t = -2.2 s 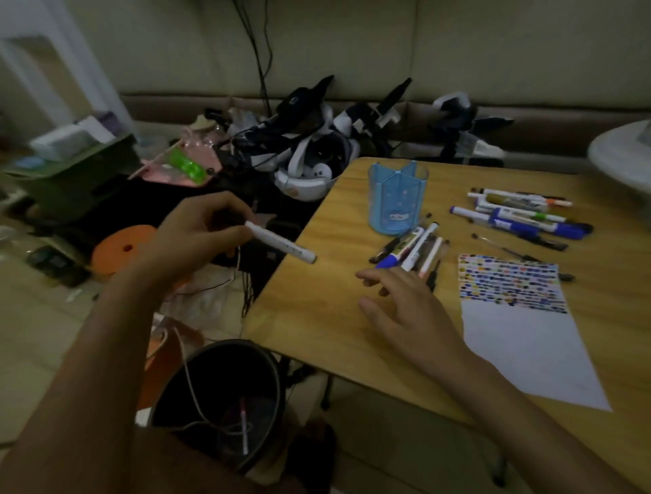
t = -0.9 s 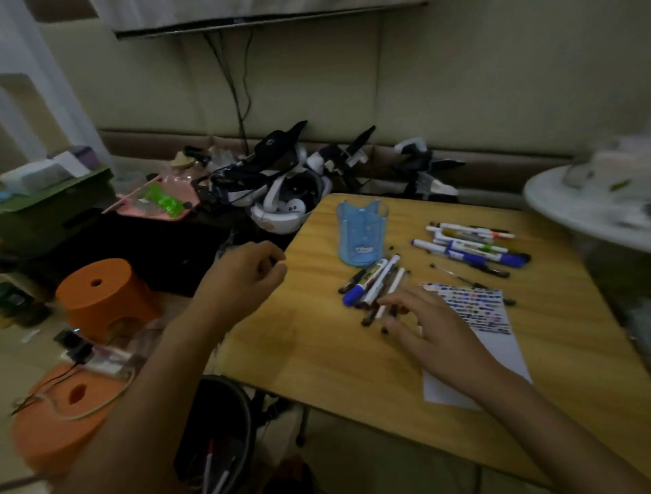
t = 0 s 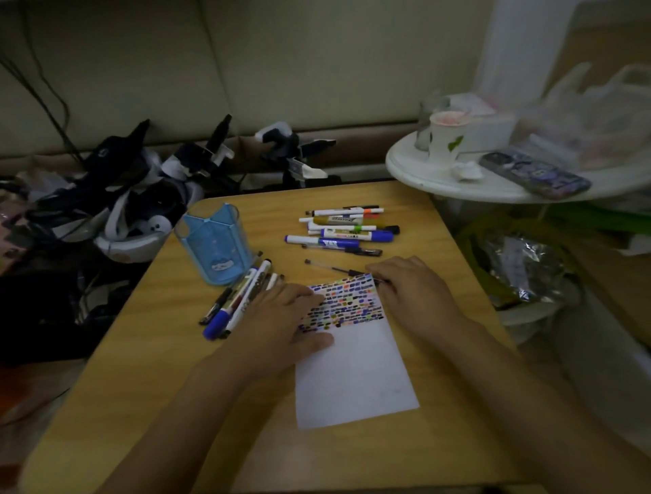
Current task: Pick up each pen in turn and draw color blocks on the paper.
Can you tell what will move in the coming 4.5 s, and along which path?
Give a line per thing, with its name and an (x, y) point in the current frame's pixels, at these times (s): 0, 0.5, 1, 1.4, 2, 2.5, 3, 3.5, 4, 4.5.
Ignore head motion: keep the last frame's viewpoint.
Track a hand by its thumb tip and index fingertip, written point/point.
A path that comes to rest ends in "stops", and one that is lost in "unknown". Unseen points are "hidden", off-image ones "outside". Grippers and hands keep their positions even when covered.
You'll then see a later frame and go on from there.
black gel pen with clear barrel: (346, 271) (368, 275) (331, 264) (352, 280) (343, 289) (365, 299) (346, 295) (328, 304) stops
left hand: (333, 334)/(326, 289) (328, 337)/(326, 287) (330, 317)/(329, 279) (317, 296)/(331, 265) (303, 305)/(316, 289) (280, 285)/(289, 282) (305, 346)/(304, 288) stops
right hand: (377, 278)/(364, 260) (384, 282)/(384, 271) (326, 302)/(328, 295) (334, 271)/(324, 288) (325, 283)/(313, 300) (335, 307)/(327, 294) (318, 316)/(313, 307) (304, 330)/(296, 324) stops

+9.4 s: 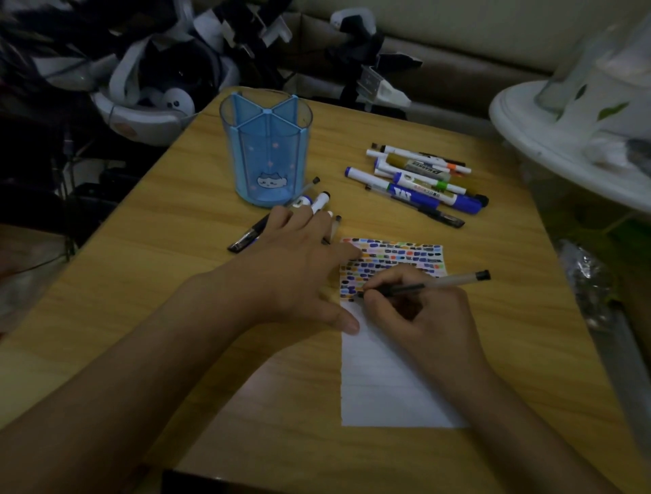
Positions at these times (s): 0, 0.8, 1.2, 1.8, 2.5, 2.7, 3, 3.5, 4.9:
black gel pen with clear barrel: (422, 285) (472, 273) (490, 262) (491, 254) (430, 243) (420, 246) (416, 248) (415, 245) (355, 225)
left hand: (367, 321)/(369, 241) (367, 322)/(372, 242) (361, 229)/(368, 227) (374, 260)/(389, 252) (377, 246)/(385, 241) (400, 259)/(400, 230) (389, 248)/(390, 242) (391, 242)/(383, 245) (327, 244)/(321, 248)
right hand: (368, 295)/(364, 288) (407, 262)/(400, 255) (425, 252)/(423, 243) (425, 246)/(425, 247) (445, 227)/(436, 234) (432, 234)/(430, 247) (434, 235)/(426, 248) (437, 228)/(429, 253) (458, 236)/(452, 218)

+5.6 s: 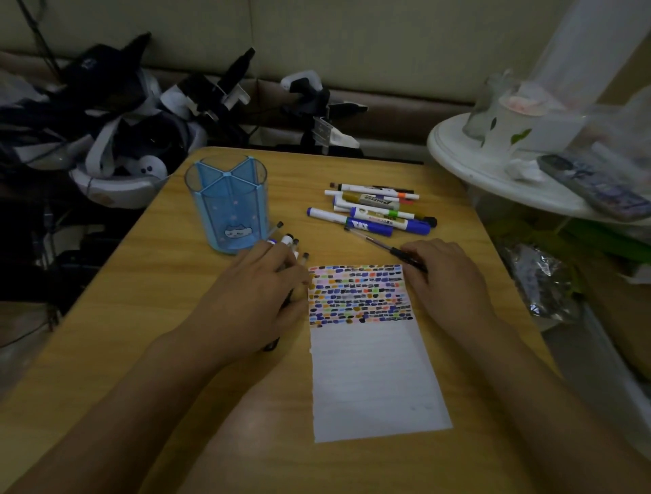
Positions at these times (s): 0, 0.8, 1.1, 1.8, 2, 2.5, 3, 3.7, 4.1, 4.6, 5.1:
black gel pen with clear barrel: (387, 247) (417, 242) (375, 266) (375, 283) (377, 282) (393, 277) (411, 281) (391, 293) (378, 297) stops
left hand: (309, 299)/(309, 282) (359, 328)/(353, 271) (364, 309)/(357, 281) (354, 291)/(352, 299) (355, 292)/(356, 299) (359, 293)/(361, 263) (336, 352)/(334, 278) (344, 348)/(336, 279) stops
right hand: (403, 261)/(402, 241) (390, 266)/(398, 255) (352, 290)/(354, 286) (366, 264)/(353, 293) (367, 263)/(355, 293) (382, 259)/(367, 287) (401, 267)/(369, 277) (348, 310)/(344, 306) stops

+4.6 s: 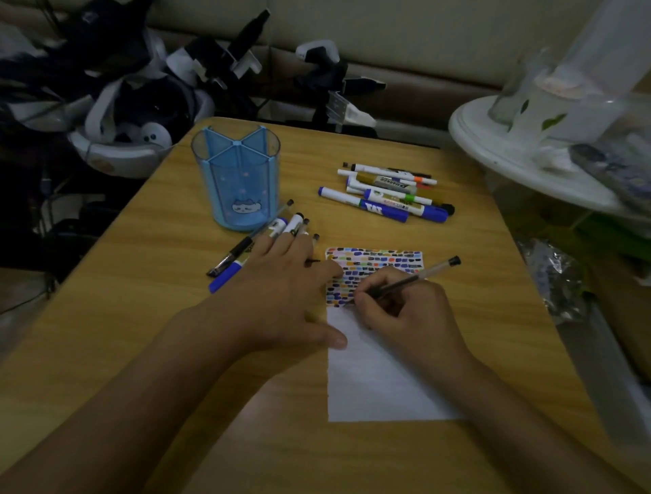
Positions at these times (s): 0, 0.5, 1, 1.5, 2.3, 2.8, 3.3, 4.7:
black gel pen with clear barrel: (404, 282) (404, 285) (403, 286) (406, 283) (409, 282) (405, 285) (428, 277) (441, 265)
left hand: (353, 336)/(348, 263) (353, 336)/(349, 264) (353, 336)/(348, 262) (353, 335)/(347, 263) (352, 336)/(347, 263) (354, 335)/(348, 264) (355, 336)/(349, 263) (364, 280)/(378, 262)
right hand: (357, 297)/(353, 297) (357, 298)/(354, 296) (354, 301)/(352, 298) (358, 298)/(354, 296) (358, 297)/(357, 297) (355, 299)/(353, 297) (373, 279)/(365, 273) (394, 263)/(393, 263)

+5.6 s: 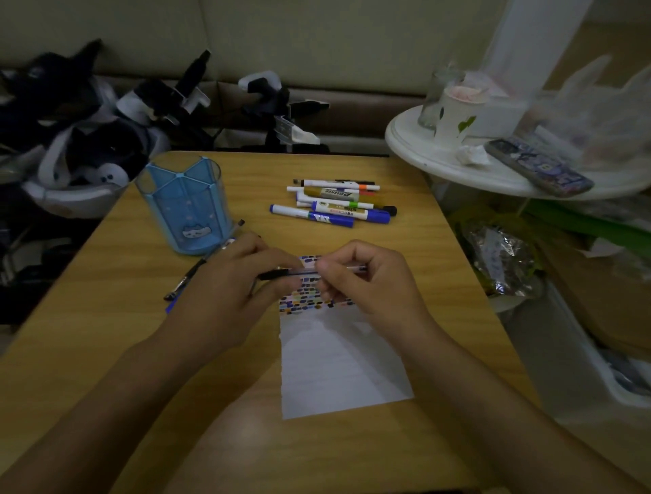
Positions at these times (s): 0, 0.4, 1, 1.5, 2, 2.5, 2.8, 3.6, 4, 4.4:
black gel pen with clear barrel: (310, 271) (275, 289) (21, 403) outside hidden hidden hidden hidden hidden hidden
blue and white marker: (311, 216) (311, 216) (311, 216) (311, 216) (311, 216) (311, 216) (311, 216) (311, 231) (322, 210) (353, 249)
left hand: (302, 280)/(303, 264) (259, 292)/(263, 293) outside/(10, 405) outside outside (132, 280)/(140, 242) (290, 236)/(283, 191) (302, 228)/(307, 218) (310, 215)/(316, 208) (340, 255)/(357, 260)
right hand: (322, 265)/(320, 270) (292, 285)/(293, 289) (200, 322)/(185, 338) (169, 362)/(142, 378) (153, 371)/(132, 370) (248, 305)/(231, 303) (333, 289)/(321, 274) (346, 324)/(341, 265) (346, 314)/(345, 261) (358, 234)/(334, 237)

